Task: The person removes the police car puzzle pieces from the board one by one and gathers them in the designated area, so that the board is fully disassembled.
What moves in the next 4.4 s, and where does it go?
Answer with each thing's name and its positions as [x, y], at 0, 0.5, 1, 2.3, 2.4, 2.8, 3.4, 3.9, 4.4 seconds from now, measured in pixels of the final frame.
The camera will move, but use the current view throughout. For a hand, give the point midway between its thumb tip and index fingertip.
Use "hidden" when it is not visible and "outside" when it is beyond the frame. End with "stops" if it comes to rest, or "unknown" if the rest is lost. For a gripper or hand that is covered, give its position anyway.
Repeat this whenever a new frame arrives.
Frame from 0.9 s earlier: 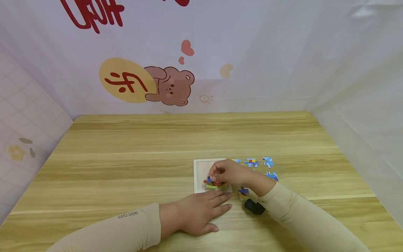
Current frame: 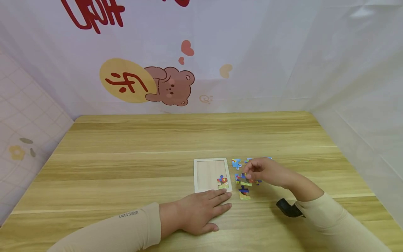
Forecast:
blue, red and green puzzle edge piece: [246, 181] [257, 187] [261, 192] stops
right hand: [246, 178] [256, 185] [260, 191] [259, 193] [258, 191] [244, 184] [225, 177] [222, 180] [222, 181]

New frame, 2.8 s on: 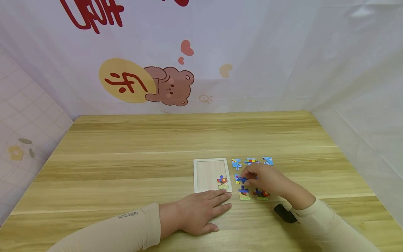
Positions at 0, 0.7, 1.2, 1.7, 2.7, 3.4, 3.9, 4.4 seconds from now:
blue, red and green puzzle corner piece: [222, 182] [222, 182] [222, 182] [222, 182] [241, 177] [268, 180] [277, 189] hidden
right hand: [244, 184] [225, 177] [222, 181] [222, 182] [241, 174] [268, 177] [276, 186] unknown

